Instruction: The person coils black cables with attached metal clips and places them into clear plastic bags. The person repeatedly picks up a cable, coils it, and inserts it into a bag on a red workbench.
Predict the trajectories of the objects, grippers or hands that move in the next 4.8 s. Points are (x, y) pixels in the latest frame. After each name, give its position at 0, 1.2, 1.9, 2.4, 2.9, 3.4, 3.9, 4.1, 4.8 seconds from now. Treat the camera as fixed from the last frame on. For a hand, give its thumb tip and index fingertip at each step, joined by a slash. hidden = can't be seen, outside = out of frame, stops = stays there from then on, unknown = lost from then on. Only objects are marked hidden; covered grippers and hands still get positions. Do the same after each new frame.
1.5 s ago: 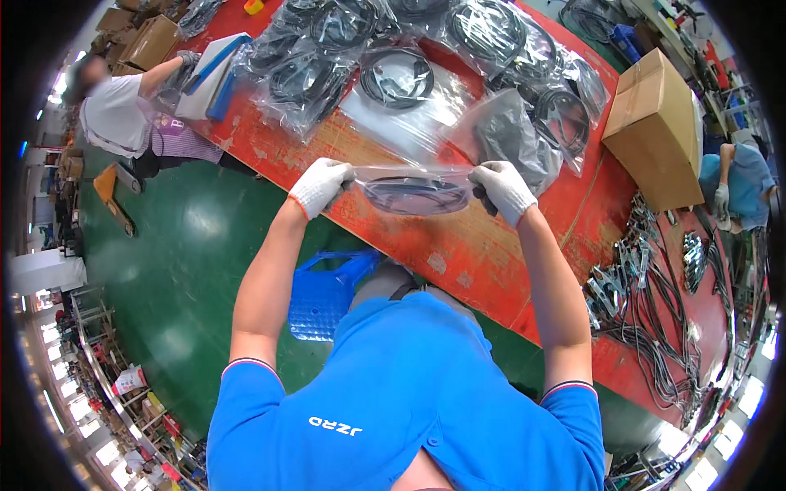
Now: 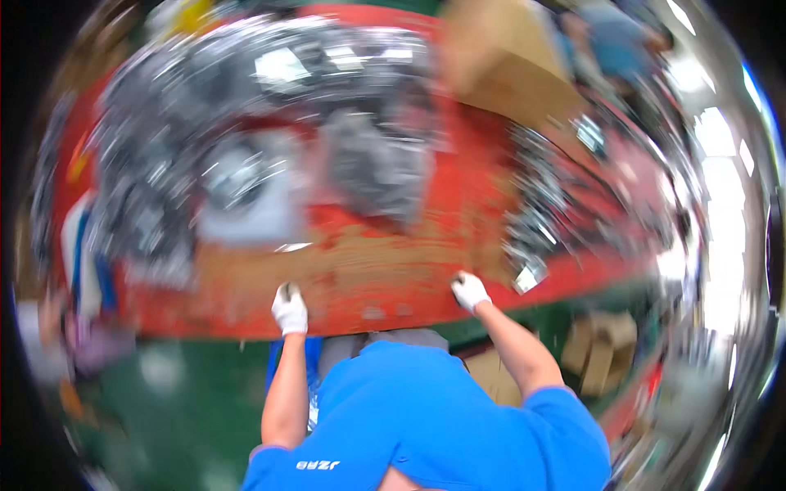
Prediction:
black cable with metal clamp: hidden hidden hidden (560, 280) (489, 252) (338, 279) (340, 299) (391, 325) (429, 336)
left hand: (292, 284)/(291, 283) (455, 284)/(447, 282) (560, 238)/(554, 223) (556, 297)/(541, 296) (325, 269)/(327, 279) (253, 317)/(265, 315) (233, 334)/(246, 337) (309, 311)/(322, 314) (401, 304)/(407, 314)
right hand: (453, 284)/(453, 281) (552, 216)/(547, 212) (548, 238)/(543, 235) (564, 274)/(566, 272) (556, 266)/(554, 256) (445, 309)/(438, 301) (459, 329)/(444, 326) (450, 375)/(433, 370) (426, 325)/(415, 308)

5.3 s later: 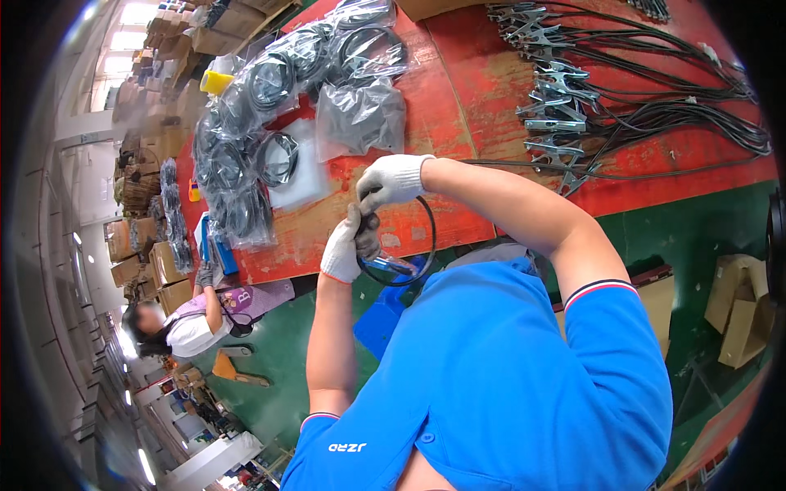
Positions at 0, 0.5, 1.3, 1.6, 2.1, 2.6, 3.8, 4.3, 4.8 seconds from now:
black cable with metal clamp: (395, 241) (358, 250) (373, 253) (358, 266) (314, 260) (368, 241) (335, 243) (370, 247) (358, 247)
left hand: (346, 202)/(372, 222) (297, 230)/(316, 238) (323, 232)/(345, 240) (290, 252)/(315, 263) (276, 258)/(295, 259) (317, 235)/(352, 240) (324, 233)/(335, 249) (352, 250)/(350, 257) (346, 251)/(347, 253)
right hand: (367, 211)/(368, 203) (397, 183)/(390, 175) (344, 230)/(345, 225) (413, 178)/(407, 170) (438, 270)/(431, 259) (338, 200)/(336, 194) (378, 263)/(372, 252) (383, 189)/(390, 174) (364, 221)/(373, 221)

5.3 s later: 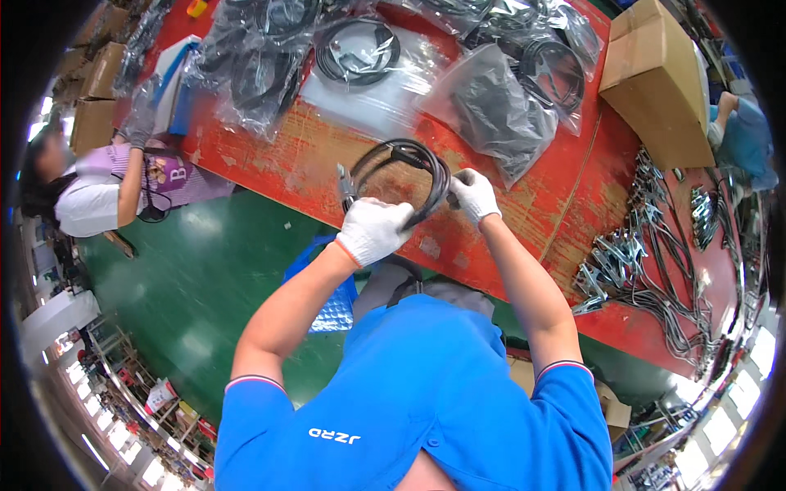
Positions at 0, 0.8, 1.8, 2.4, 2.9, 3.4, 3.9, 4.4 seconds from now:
left hand: (406, 226)/(400, 220) (337, 201)/(316, 200) (368, 176)/(351, 193) (390, 178)/(365, 160) (417, 184)/(387, 154) (399, 188)/(366, 157) (395, 181)/(360, 157) (399, 189)/(361, 162)
right hand: (446, 178)/(450, 186) (424, 187)/(443, 174) (425, 187)/(441, 176) (429, 190)/(445, 175) (431, 199)/(446, 180) (411, 174)/(422, 150) (402, 171)/(418, 155) (413, 172)/(425, 167)

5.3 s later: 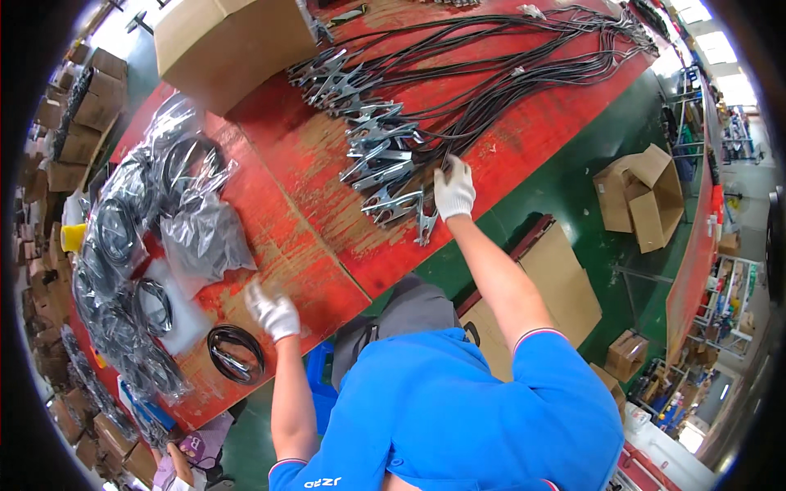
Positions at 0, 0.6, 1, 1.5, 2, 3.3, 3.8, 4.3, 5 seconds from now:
black cable with metal clamp: hidden hidden (415, 115) (389, 245) (313, 290) (253, 395) (257, 391) (249, 397) (252, 371)
left hand: (274, 286)/(255, 280) (368, 201)/(353, 190) (355, 214)/(339, 206) (393, 167)/(404, 188) (306, 326)/(315, 332) (227, 386)/(241, 382) (229, 384)/(248, 385) (200, 402)/(224, 398) (226, 367)/(242, 367)
right hand: (438, 170)/(451, 157) (425, 124)/(424, 120) (427, 112)/(428, 108) (396, 189)/(385, 184) (380, 226)/(372, 221) (252, 386)/(247, 380) (222, 363)/(218, 354) (238, 307)/(230, 299) (300, 389)/(297, 380)

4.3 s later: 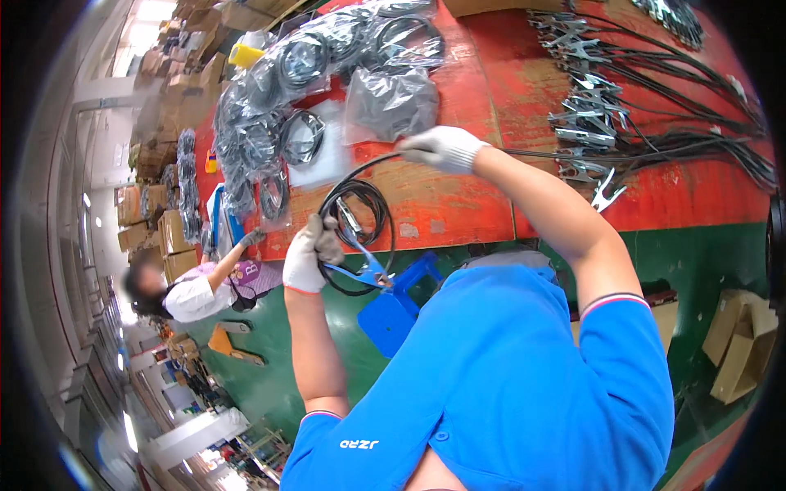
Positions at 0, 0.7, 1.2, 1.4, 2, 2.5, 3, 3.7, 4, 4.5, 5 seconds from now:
black cable with metal clamp: (356, 239) (380, 217) (344, 233) (338, 231) (419, 241) (360, 240) (423, 243) (415, 235) (426, 197) (435, 193) (438, 192)
left hand: (306, 213)/(331, 225) (355, 201)/(369, 212) (276, 227)/(295, 238) (289, 222)/(308, 229) (352, 216)/(384, 237) (320, 223)/(323, 239) (371, 214)/(404, 224) (412, 242)/(408, 241) (441, 228)/(433, 218) (435, 221)/(426, 202) (406, 194)/(400, 179)
right hand: (407, 158)/(400, 150) (415, 258)/(416, 250) (552, 149)/(547, 141) (532, 211)/(523, 203) (397, 203)/(391, 187) (527, 209)/(522, 205) (398, 252)/(395, 230) (427, 208)/(431, 217) (444, 188)/(450, 191) (468, 169)/(487, 155) (456, 158)/(470, 159)

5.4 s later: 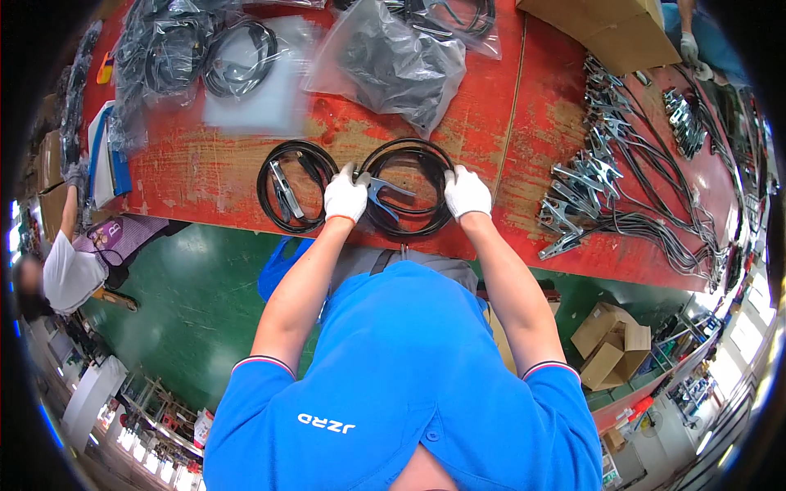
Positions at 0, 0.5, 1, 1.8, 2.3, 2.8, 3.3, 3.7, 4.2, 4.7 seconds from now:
left hand: (365, 174)/(350, 164) (370, 168)/(361, 168) (385, 180)/(360, 162) (392, 180)/(355, 179) (395, 181)/(366, 172) (409, 194)/(379, 168) (407, 194)/(391, 165) (409, 194)/(388, 165) (407, 191)/(382, 161) (414, 192)/(388, 156)
right hand: (449, 172)/(457, 175) (453, 179)/(455, 172) (454, 187)/(459, 174) (451, 186)/(455, 169) (447, 193)/(456, 176) (446, 196)/(456, 180) (441, 202)/(459, 180) (441, 207)/(461, 186) (458, 200)/(466, 191) (452, 201)/(463, 180)

